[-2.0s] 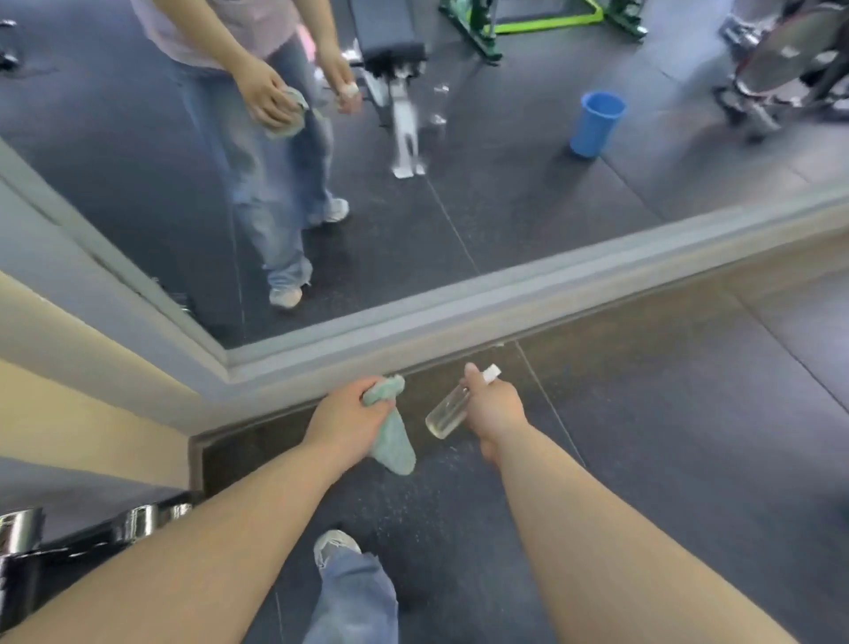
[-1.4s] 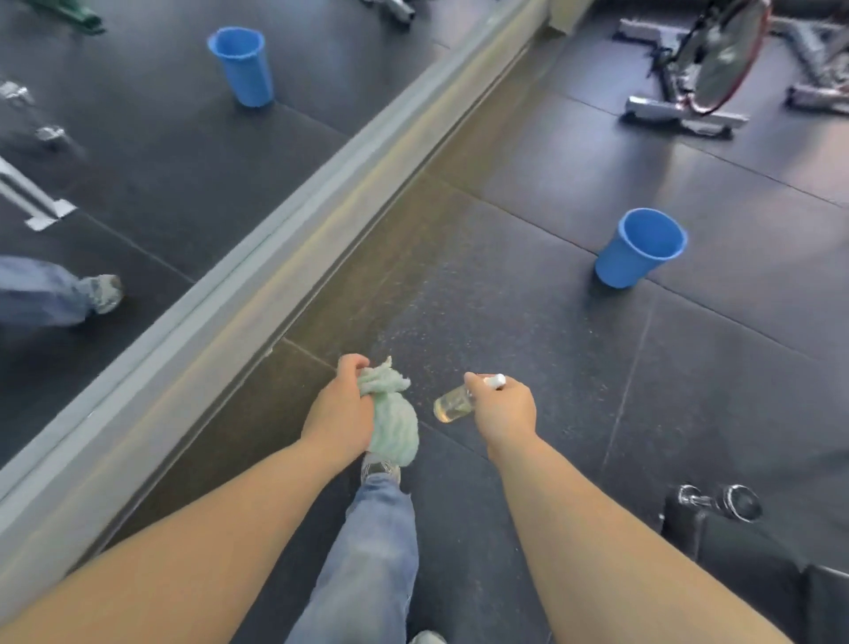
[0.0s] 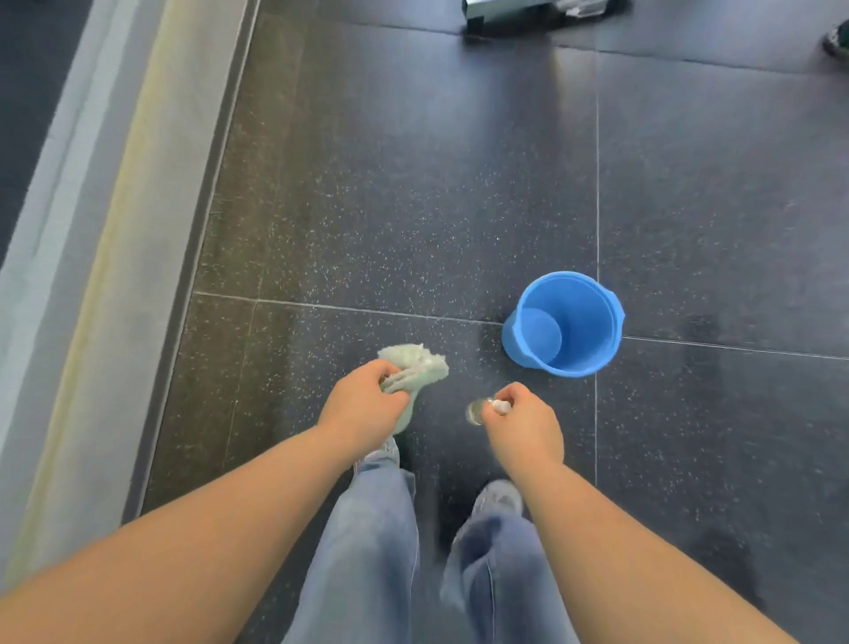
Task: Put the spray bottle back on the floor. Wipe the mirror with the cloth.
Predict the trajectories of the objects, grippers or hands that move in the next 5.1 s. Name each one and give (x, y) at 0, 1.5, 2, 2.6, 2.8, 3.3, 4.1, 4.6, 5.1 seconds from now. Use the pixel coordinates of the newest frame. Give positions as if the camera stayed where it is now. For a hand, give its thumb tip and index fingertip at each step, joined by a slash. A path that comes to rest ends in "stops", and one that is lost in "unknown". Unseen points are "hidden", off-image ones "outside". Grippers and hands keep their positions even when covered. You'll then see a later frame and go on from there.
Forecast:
small clear spray bottle: (487, 410) hidden (388, 345) hidden hidden hidden hidden hidden hidden
green and white wavy cloth: (411, 377) (425, 349) (237, 295) hidden hidden hidden hidden hidden hidden
left hand: (403, 386)/(404, 392) (417, 325)/(419, 327) (235, 286)/(221, 235) unknown
right hand: (495, 402)/(496, 404) (440, 334)/(428, 316) (223, 245)/(210, 256) unknown

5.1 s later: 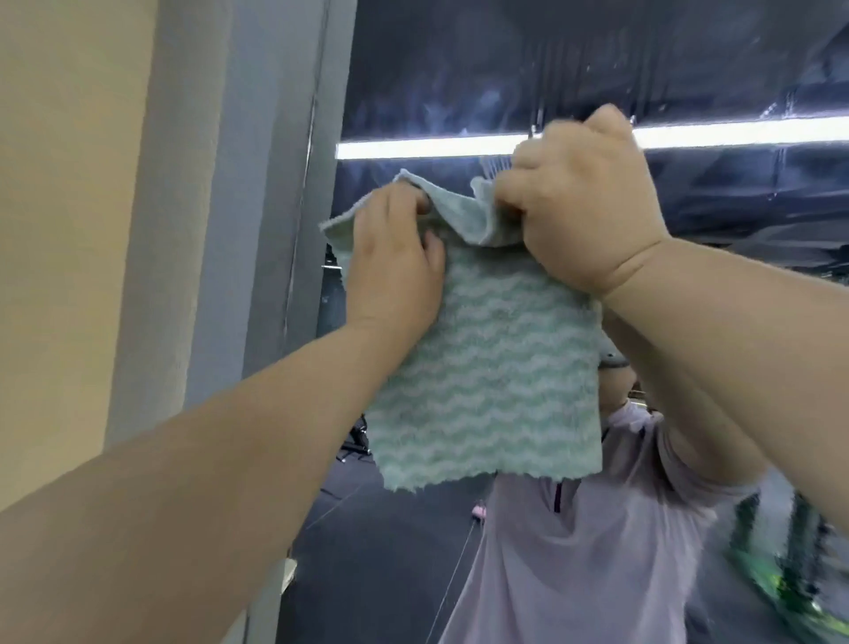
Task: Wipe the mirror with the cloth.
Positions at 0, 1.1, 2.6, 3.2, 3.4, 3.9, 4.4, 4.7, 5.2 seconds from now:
green and white wavy cloth: (471, 335) (449, 241) (435, 35) (474, 21) (565, 5) (617, 26) (442, 52) (540, 20) outside
left hand: (425, 230)/(424, 206) (427, 141)/(433, 91) outside outside outside outside outside outside outside
right hand: (538, 186)/(518, 210) (456, 131)/(466, 112) outside outside outside outside outside outside outside

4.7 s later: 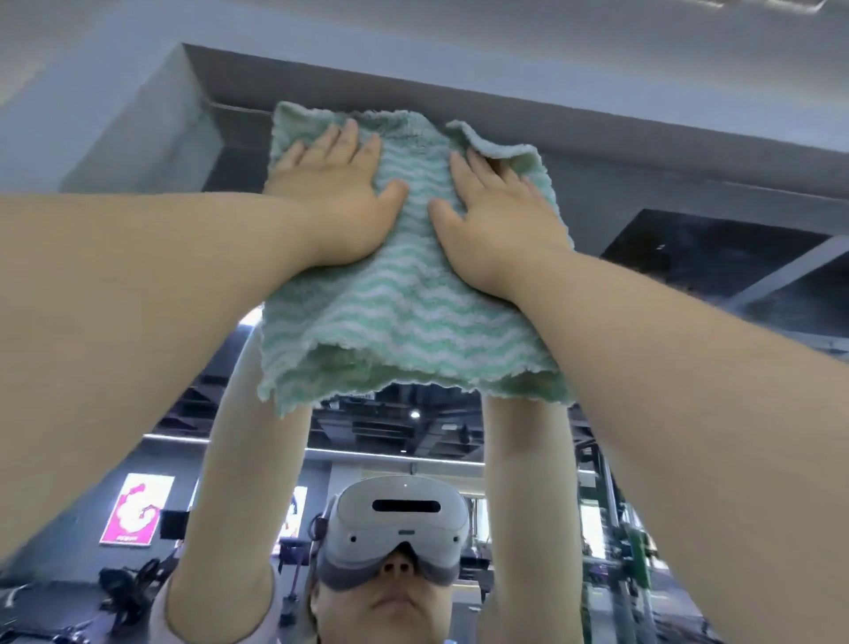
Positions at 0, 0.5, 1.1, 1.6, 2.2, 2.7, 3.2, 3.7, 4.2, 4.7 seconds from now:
green and white wavy cloth: (413, 255) (720, 342) (458, 288) (308, 248) (660, 328) (529, 324) (258, 344) (490, 388) (747, 428) (440, 453)
left hand: (403, 175)/(374, 124) (727, 261)/(683, 198) (432, 208)/(403, 144) (295, 166)/(255, 107) (681, 260)/(633, 190) (508, 254)/(469, 182) (245, 264)/(223, 189) (501, 311)/(460, 226) (753, 360)/(693, 268) (403, 383)/(368, 276)
right hand: (435, 193)/(453, 141) (746, 278)/(752, 227) (465, 212)/(483, 162) (322, 182)/(326, 136) (697, 280)/(710, 229) (537, 274)/(558, 203) (259, 272)/(283, 202) (545, 336)/(557, 262) (786, 378)/(785, 314) (454, 388)/(483, 304)

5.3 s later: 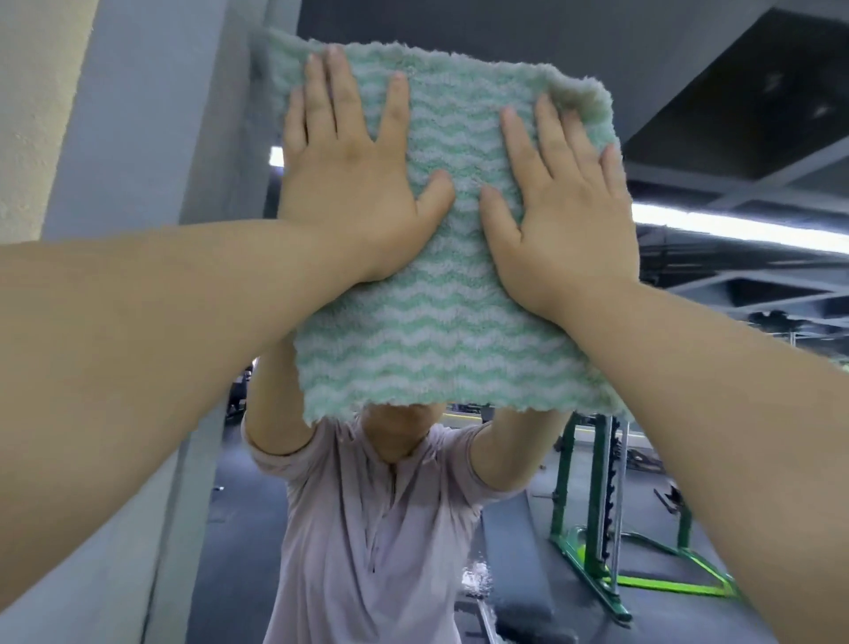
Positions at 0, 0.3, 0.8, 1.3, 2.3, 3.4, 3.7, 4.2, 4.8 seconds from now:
green and white wavy cloth: (451, 236) (654, 263) (826, 299) (503, 273) (707, 360) (398, 252) (405, 295) (421, 286) (418, 230)
left hand: (454, 169)/(407, 65) (664, 196)/(629, 92) outside/(841, 137) (492, 209)/(456, 100) (724, 312)/(681, 210) (383, 205)/(332, 108) (382, 231)/(360, 145) (398, 209)/(374, 126) (398, 164)/(356, 71)
right hand: (503, 184)/(529, 102) (705, 224)/(730, 150) outside (540, 205)/(574, 123) (766, 311)/(792, 231) (426, 201)/(443, 120) (435, 223)/(436, 149) (444, 188)/(436, 117) (452, 165)/(456, 92)

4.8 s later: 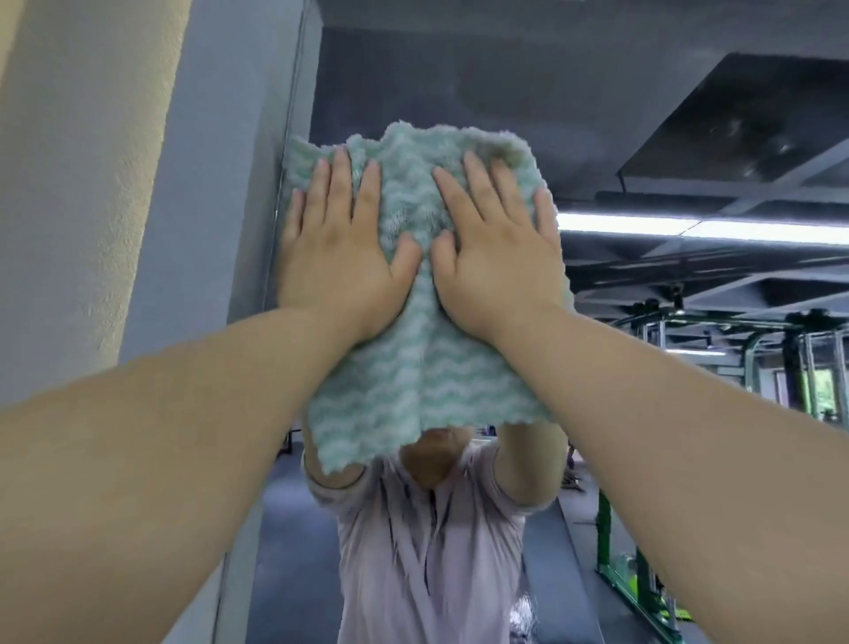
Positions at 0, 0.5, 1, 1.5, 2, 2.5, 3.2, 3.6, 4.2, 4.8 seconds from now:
green and white wavy cloth: (424, 288) (409, 442) (450, 485) (816, 443) (721, 444) (403, 462) (556, 479) outside (701, 538) (415, 558)
left hand: (403, 236)/(363, 163) (379, 387)/(328, 300) (435, 421)/(385, 330) (814, 399)/(775, 301) (684, 409)/(660, 315) (380, 426)/(349, 329) (558, 434)/(515, 340) (847, 491)/(808, 387) (657, 495)/(636, 391) (388, 515)/(359, 410)
right hand: (449, 233)/(447, 170) (431, 395)/(443, 318) (496, 428)/(496, 352) outside (747, 411)/(771, 333) (433, 422)/(457, 336) (619, 439)/(634, 355) outside (724, 507)/(753, 419) (453, 516)/(478, 423)

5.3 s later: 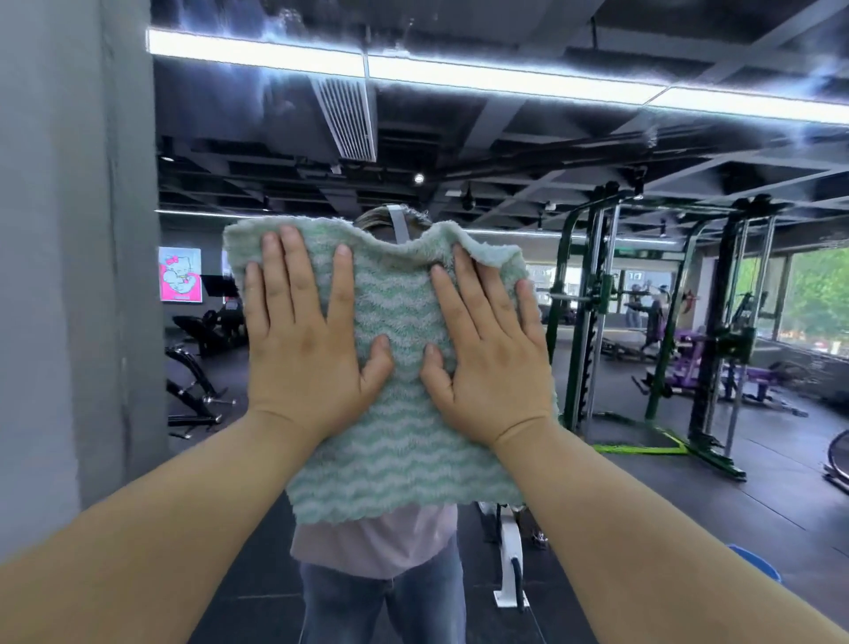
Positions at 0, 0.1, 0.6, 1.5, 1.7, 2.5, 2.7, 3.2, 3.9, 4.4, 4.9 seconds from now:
green and white wavy cloth: (395, 369) (446, 369) (655, 381) (281, 354) (294, 286) (346, 252) (341, 212) (337, 31) (299, 386) (531, 339) (593, 344)
left hand: (378, 324)/(330, 239) (442, 330)/(402, 243) (638, 356)/(634, 270) (260, 321)/(208, 227) (260, 228)/(196, 132) (319, 185)/(290, 91) (314, 132)/(293, 26) outside (277, 347)/(236, 256) (513, 313)/(496, 223) (564, 319)/(555, 232)
right hand: (431, 338)/(444, 261) (493, 342)/(509, 267) (679, 356)/(712, 286) (303, 315)/(317, 230) (315, 222)/(323, 130) (373, 192)/(386, 119) (368, 128)/(377, 46) outside (332, 358)/(355, 276) (561, 318)/(600, 244) (606, 318)/(662, 242)

